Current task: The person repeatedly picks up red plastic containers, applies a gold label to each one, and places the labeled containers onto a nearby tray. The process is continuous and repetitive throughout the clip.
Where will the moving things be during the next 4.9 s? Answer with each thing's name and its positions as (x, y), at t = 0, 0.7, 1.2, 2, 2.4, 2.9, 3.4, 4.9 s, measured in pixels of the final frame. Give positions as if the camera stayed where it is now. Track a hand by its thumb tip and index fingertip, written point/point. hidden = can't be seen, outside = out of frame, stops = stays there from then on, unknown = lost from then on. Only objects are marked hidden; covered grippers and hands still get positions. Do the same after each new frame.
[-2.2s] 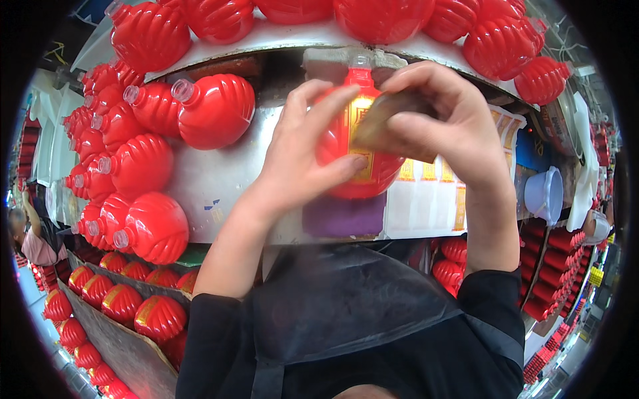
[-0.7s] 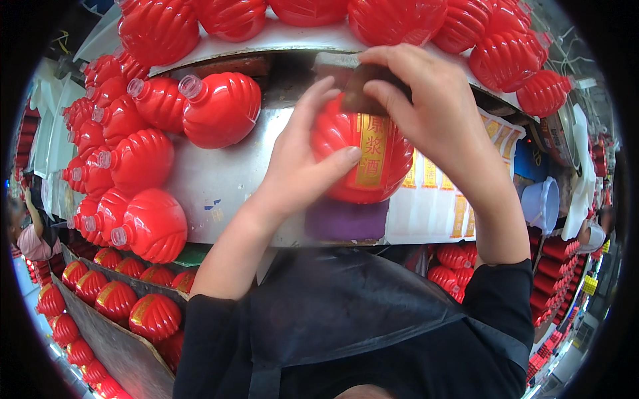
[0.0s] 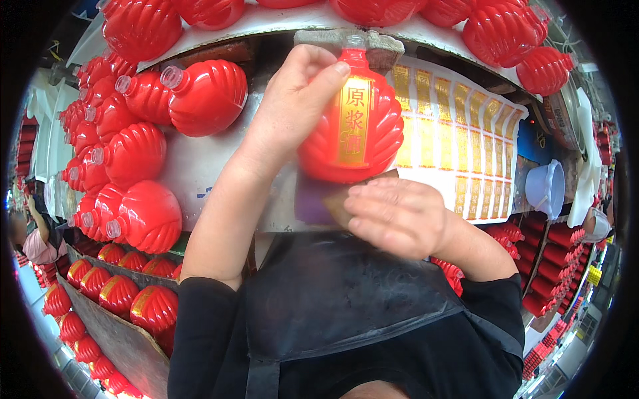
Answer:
red ribbed plastic bottle: (352, 125) (351, 123) (355, 138) (341, 127) (339, 137) (344, 135) (335, 124) (327, 130)
flat brown scraper: (349, 199) (343, 200) (375, 96) (351, 197) (376, 125) (397, 103) (332, 202) (369, 111)
left hand: (340, 68)/(336, 65) (321, 74)/(327, 61) (367, 142)/(320, 59) (320, 63)/(318, 53) (321, 72)/(317, 57) (319, 74)/(317, 60) (293, 68)/(290, 59) (293, 74)/(291, 56)
right hand: (370, 206)/(365, 207) (364, 203)/(355, 202) (381, 91)/(372, 52) (364, 202)/(352, 207) (380, 118)/(384, 91) (400, 92)/(411, 72) (359, 188)/(349, 191) (373, 101)/(374, 79)

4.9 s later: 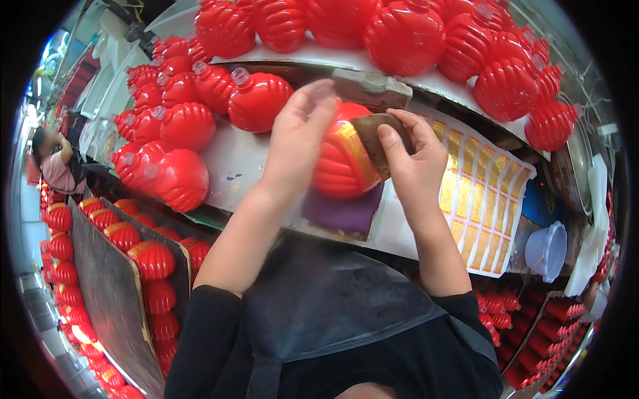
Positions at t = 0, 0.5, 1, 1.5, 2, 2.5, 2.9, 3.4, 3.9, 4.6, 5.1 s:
red ribbed plastic bottle: (344, 150) (345, 151) (64, 224) (76, 220) (71, 220) (65, 231) stops
flat brown scraper: (379, 140) (362, 126) (344, 113) (451, 137) (324, 139) (287, 95) (494, 154) (549, 178) (568, 188) (586, 198) (579, 232)
red ribbed plastic bottle: (260, 102) (260, 102) (260, 102) (260, 102) (260, 102) (260, 106) (410, 126) (597, 176) (573, 162) (582, 167) (552, 157)
red ribbed plastic bottle: (181, 180) (181, 180) (181, 180) (181, 180) (181, 180) (181, 180) (181, 180) (195, 158) (235, 130) stops
left hand: (327, 98)/(330, 86) (319, 118)/(313, 105) (22, 230)/(24, 220) (48, 220)/(49, 224) (46, 220)/(46, 220) (34, 207)/(31, 201) (171, 156)/(163, 150) (176, 142)/(166, 133) (214, 116)/(206, 105) (354, 133)/(352, 120) (396, 190)/(424, 147)
right hand: (383, 131)/(389, 116) (361, 199)/(358, 201) (362, 106)/(345, 83) (457, 112)/(447, 114) (300, 107)/(302, 111) (254, 76)/(267, 66) (481, 100)/(480, 104) (607, 202)/(602, 198) (581, 169)/(587, 178) (596, 185)/(591, 183) (597, 174)/(592, 180)

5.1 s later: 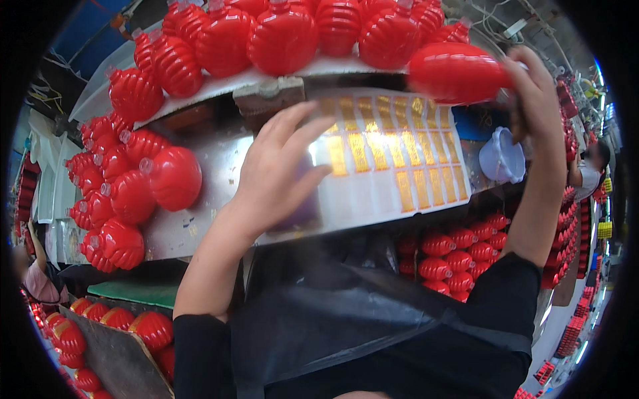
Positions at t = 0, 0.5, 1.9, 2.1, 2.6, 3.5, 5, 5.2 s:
flat brown scraper: (517, 120) (376, 172) hidden hidden (312, 174) (345, 185) (328, 195) (329, 195)
red ribbed plastic bottle: (457, 74) (273, 147) (289, 147) (291, 146) (288, 148) stops
gold label with red characters: (358, 153) (358, 153) (273, 129) (280, 136) stops
left hand: (322, 169)/(326, 121) (256, 135)/(247, 114) (272, 140)/(253, 115) (284, 135)/(262, 114) (290, 166)/(249, 118) (261, 149)/(253, 117) (277, 148)/(254, 118) (270, 148)/(254, 121)
right hand: (507, 63)/(506, 71) (351, 140)/(354, 133) (304, 156)/(287, 145) (304, 175)/(288, 157) (289, 143)/(279, 120) (305, 144)/(306, 108) (289, 157)/(306, 108) (291, 158)/(307, 109)

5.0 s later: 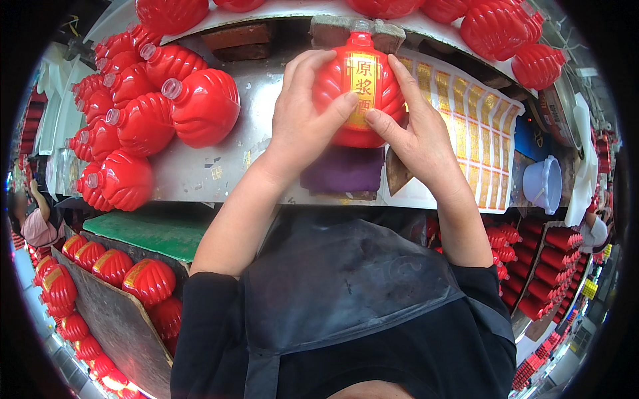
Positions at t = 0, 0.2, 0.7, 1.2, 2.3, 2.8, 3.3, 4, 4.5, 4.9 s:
flat brown scraper: (398, 170) (398, 169) (412, 167) (407, 167) (415, 140) (411, 145) (411, 75) (376, 115) (407, 151) (391, 159)
left hand: (353, 98)/(330, 54) (345, 95)/(329, 57) (326, 95)/(327, 59) (353, 115)/(324, 62) (361, 115)/(338, 46) (359, 111)/(356, 54) (358, 110)/(356, 52) (336, 94)/(326, 59) (345, 110)/(319, 63) (355, 115)/(320, 64)
right hand: (368, 113)/(393, 62) (369, 115)/(394, 64) (391, 106)/(393, 62) (386, 106)/(391, 61) (383, 93)/(375, 47) (378, 105)/(373, 53) (408, 43)/(396, 36) (393, 138)/(389, 132) (410, 104)/(407, 85) (367, 117)/(397, 66)

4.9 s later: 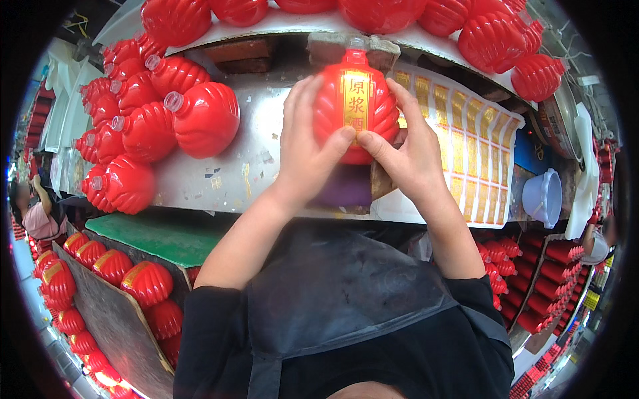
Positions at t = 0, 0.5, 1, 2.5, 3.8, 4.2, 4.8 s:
flat brown scraper: (384, 175) (398, 176) (385, 181) (352, 163) (375, 75) (418, 118) (396, 158)
red ribbed plastic bottle: (355, 110) (354, 111) (355, 111) (356, 105) (354, 126) (353, 131) (348, 127)
gold label with red characters: (355, 105) (355, 107) (356, 107) (357, 105) (358, 135) (357, 146) (354, 138)
left hand: (349, 131)/(316, 80) (333, 123)/(315, 78) unknown
right hand: (361, 132)/(392, 82) (377, 127)/(391, 82) (363, 139)/(393, 79) (365, 178)/(352, 175) (380, 71)/(376, 45) (420, 70)/(412, 69) (366, 91)/(362, 78)

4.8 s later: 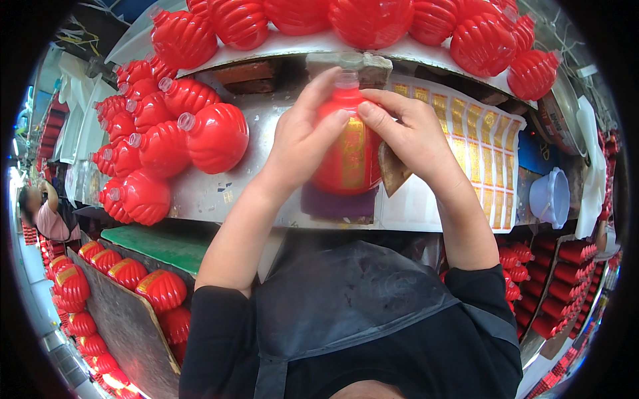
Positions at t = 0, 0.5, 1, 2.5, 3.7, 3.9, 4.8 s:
flat brown scraper: (393, 168) (403, 146) (347, 174) (366, 116) (351, 83) (401, 64) (506, 50)
red ribbed plastic bottle: (346, 142) (349, 141) (346, 131) (336, 137) (86, 340) (86, 329) hidden
gold label with red characters: (352, 152) (357, 151) (345, 129) (358, 136) (74, 328) (76, 317) hidden
left hand: (342, 113)/(335, 73) (358, 109)/(343, 73) (332, 76)/(329, 67) (321, 88)/(315, 81) (56, 341)/(59, 345) (60, 330)/(63, 335) unknown
right hand: (360, 107)/(358, 94) (371, 91)/(370, 107) (354, 194)/(350, 190) (360, 108)/(349, 89) (365, 68)/(347, 50) (410, 57)/(394, 40) (501, 7)/(511, 15)

